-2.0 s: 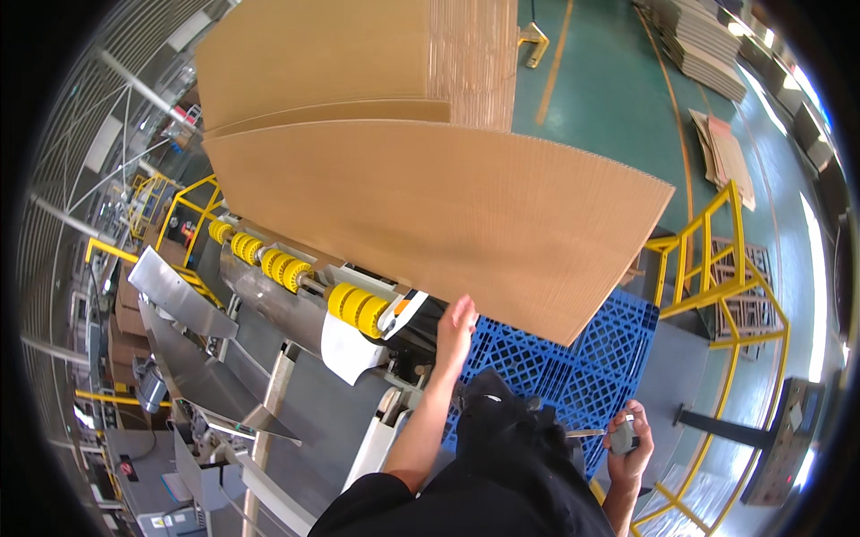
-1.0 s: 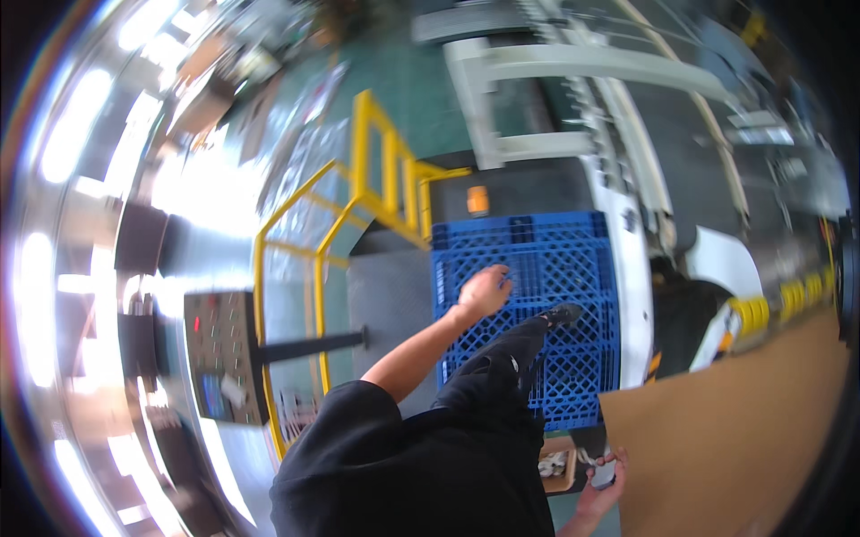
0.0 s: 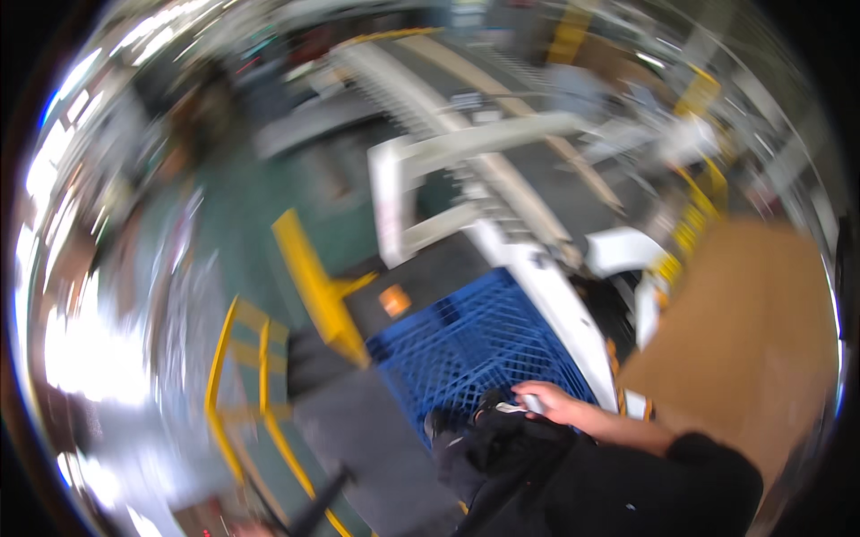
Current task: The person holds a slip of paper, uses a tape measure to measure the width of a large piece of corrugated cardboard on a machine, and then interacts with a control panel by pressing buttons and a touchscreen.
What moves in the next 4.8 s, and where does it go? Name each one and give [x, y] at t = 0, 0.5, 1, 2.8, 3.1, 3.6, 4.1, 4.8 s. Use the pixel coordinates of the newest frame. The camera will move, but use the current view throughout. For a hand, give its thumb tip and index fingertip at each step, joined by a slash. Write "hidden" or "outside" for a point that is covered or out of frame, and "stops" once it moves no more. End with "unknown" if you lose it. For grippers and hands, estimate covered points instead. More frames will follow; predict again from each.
large corrugated cardboard sheet: [712, 342] [712, 342] [712, 342] [716, 305] [661, 211] [602, 188] [577, 199] [564, 199]
silver tape measure: [532, 403] [561, 412] hidden hidden [603, 345] [586, 290] [559, 280] [543, 274]
left hand: [249, 486]/[228, 481] [349, 404]/[333, 395] [371, 403]/[362, 396] [699, 336]/[705, 318] [632, 191]/[629, 189] [574, 183]/[568, 186] [520, 195]/[518, 199] [506, 191]/[507, 194]
right hand: [524, 389]/[519, 390] [561, 395]/[555, 396] [677, 429]/[687, 437] [653, 350]/[667, 335] [609, 324]/[598, 332] [588, 275]/[583, 280] [560, 269]/[557, 274] [540, 263]/[542, 269]

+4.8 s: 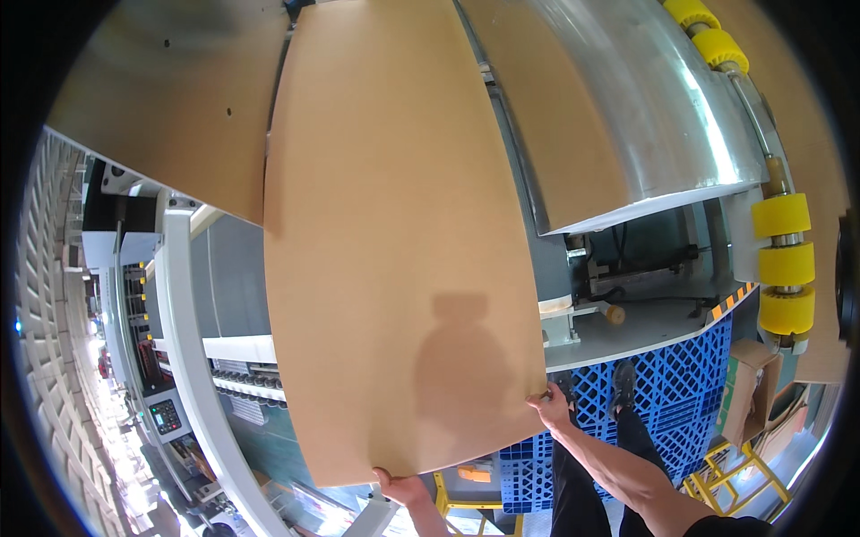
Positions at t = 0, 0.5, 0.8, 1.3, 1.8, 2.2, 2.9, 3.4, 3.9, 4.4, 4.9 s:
large corrugated cardboard sheet: [400, 242] [407, 240] [400, 240] [410, 243] [416, 230] stops
silver tape measure: [548, 399] [557, 403] [546, 393] [561, 392] [618, 503] outside outside outside stops
left hand: [373, 471]/[374, 452] [392, 480]/[395, 460] [376, 466]/[380, 450] [382, 449]/[385, 437] [541, 509]/[540, 501] outside outside outside outside unknown
right hand: [527, 400]/[537, 385] [540, 405]/[548, 390] [526, 392]/[536, 378] [547, 400]/[561, 381] [665, 454]/[665, 444] outside outside outside outside outside outside

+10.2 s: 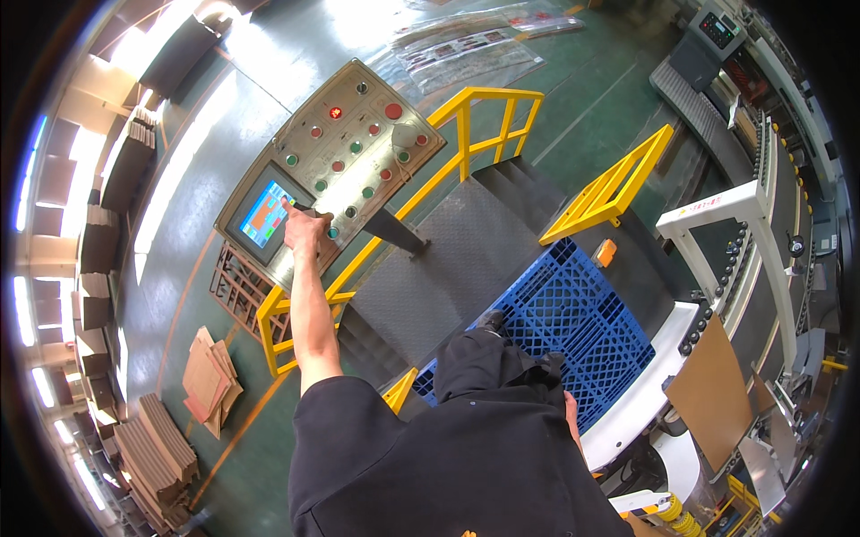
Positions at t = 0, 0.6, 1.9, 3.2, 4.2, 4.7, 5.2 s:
left hand: [329, 217]/[280, 201] [330, 217]/[278, 201] [324, 220]/[294, 208] [331, 207]/[310, 211] [329, 212]/[292, 195] [324, 218]/[276, 198] [326, 219]/[278, 199]
right hand: [556, 393]/[556, 389] [557, 391]/[557, 387] [554, 388]/[554, 385] [542, 382]/[540, 385] [548, 381]/[550, 378] stops

